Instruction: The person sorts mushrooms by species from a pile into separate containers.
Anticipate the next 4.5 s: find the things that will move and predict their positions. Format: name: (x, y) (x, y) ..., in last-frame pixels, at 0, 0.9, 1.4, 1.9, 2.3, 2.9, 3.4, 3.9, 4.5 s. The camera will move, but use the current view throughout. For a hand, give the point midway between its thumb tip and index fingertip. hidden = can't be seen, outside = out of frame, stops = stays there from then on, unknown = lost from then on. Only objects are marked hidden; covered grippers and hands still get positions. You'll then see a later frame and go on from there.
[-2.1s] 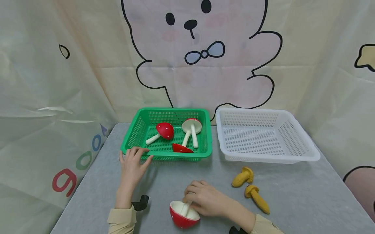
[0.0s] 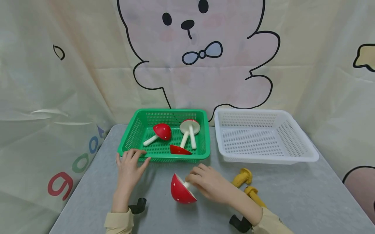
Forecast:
large red-capped toy mushroom: (183, 189) (180, 161) (178, 143) (178, 133) (178, 132) (179, 133) (178, 139) stops
right hand: (192, 187) (189, 161) (187, 145) (185, 134) (185, 135) (186, 136) (191, 131) (197, 131) (204, 135)

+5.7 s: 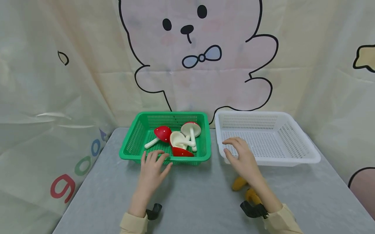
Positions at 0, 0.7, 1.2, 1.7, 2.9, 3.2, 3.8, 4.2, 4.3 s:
short yellow toy mushroom: (240, 183) (240, 183) (240, 183) (240, 183) (246, 179) stops
left hand: (172, 161) (196, 169) (210, 174) (224, 180) (250, 182) stops
right hand: (227, 147) (252, 153) (261, 157) (278, 159) (294, 163) stops

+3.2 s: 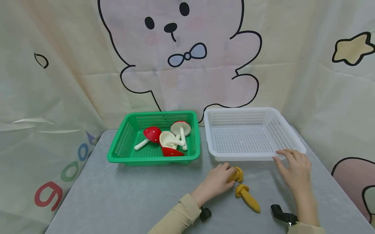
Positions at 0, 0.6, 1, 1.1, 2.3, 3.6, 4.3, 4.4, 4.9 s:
short yellow toy mushroom: (235, 175) (235, 175) (236, 175) (236, 174) (243, 169) (245, 148) (245, 136) stops
left hand: (239, 179) (239, 180) (239, 178) (239, 178) (245, 173) (245, 154) (246, 140) (246, 138) (245, 136)

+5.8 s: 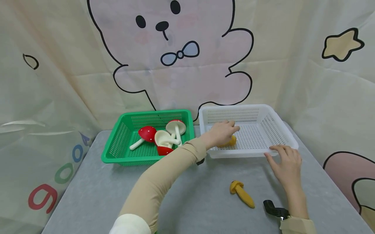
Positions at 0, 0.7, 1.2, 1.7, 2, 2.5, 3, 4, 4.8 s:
left hand: (239, 133) (246, 144) (248, 154) (251, 165) (252, 173) (255, 187) (257, 202) (253, 202) (253, 199)

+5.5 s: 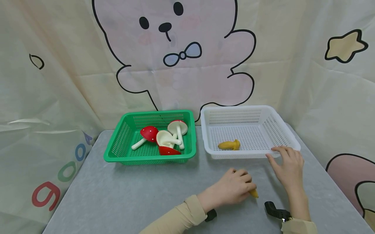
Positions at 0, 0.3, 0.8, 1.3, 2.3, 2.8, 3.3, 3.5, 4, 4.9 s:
long yellow toy mushroom: (250, 188) (249, 184) (250, 179) (252, 172) (249, 145) (246, 133) (241, 129) (239, 129) (237, 130) (233, 131)
left hand: (256, 192) (255, 187) (256, 182) (257, 175) (255, 147) (252, 136) (245, 132) (243, 132) (243, 131) (237, 138)

